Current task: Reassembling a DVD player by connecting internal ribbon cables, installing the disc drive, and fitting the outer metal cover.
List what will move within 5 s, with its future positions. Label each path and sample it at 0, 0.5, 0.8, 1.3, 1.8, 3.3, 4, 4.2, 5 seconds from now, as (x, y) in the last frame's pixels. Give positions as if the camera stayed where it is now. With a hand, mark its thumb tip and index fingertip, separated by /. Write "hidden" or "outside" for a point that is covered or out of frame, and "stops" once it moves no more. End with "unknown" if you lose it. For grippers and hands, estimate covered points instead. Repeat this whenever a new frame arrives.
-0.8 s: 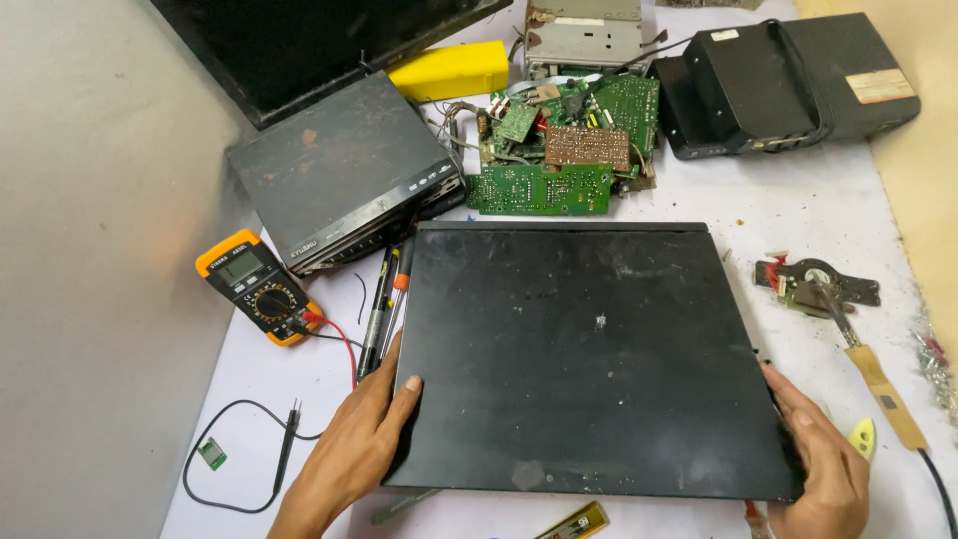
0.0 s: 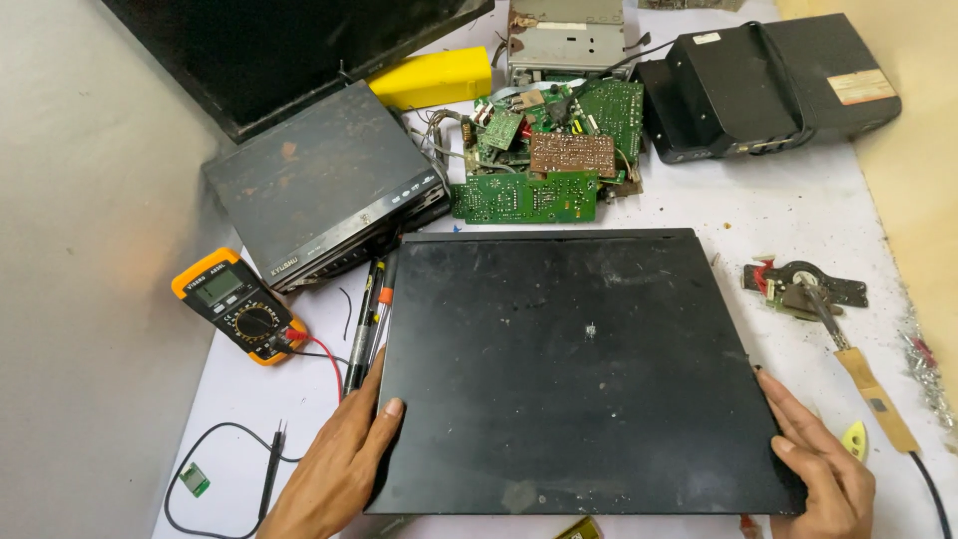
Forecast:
black LG DVD player with metal cover: (569, 368) (560, 365) (560, 366) (560, 367) (556, 368) (558, 360) (558, 355) (555, 354) (561, 369)
left hand: (396, 401)/(385, 342) (399, 396)/(386, 337) (408, 396)/(398, 347) (397, 394)/(394, 347) (397, 393)/(391, 345) (405, 482)/(378, 407) (398, 481)/(392, 419) (399, 480)/(393, 410) (401, 472)/(450, 450)
right hand: (757, 463)/(760, 427) (741, 411)/(738, 375) (713, 417)/(744, 375) (744, 415)/(744, 368) (730, 446)/(738, 387) (739, 502)/(760, 421) (732, 498)/(737, 453) (718, 501)/(731, 462) (698, 505)/(700, 471)

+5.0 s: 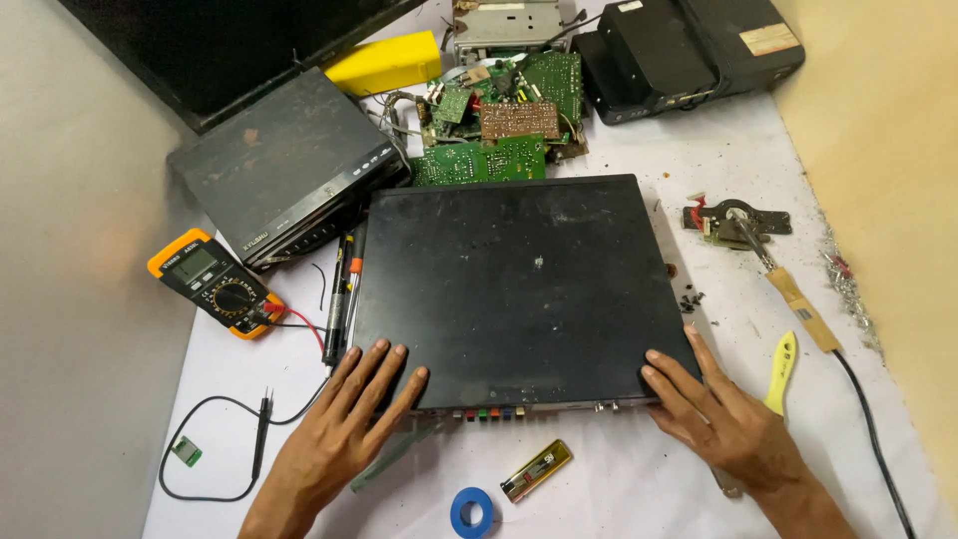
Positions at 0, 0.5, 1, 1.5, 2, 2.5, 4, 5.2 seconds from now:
black LG DVD player with metal cover: (516, 295) (546, 251) (538, 188) (532, 157) (516, 161) (524, 156) stops
left hand: (379, 399)/(421, 371) (363, 330)/(394, 238) (527, 221)/(486, 124) (592, 188)/(565, 93) (591, 195)/(563, 93) (600, 187)/(554, 100) (603, 187)/(558, 96) (611, 189)/(556, 94)
right hand: (650, 406)/(644, 369) (720, 289)/(775, 207) (784, 179)/(755, 112) (744, 144)/(771, 73) (727, 304)/(720, 299) (717, 310)/(709, 301) (690, 305)/(686, 303) (725, 308)/(722, 305)

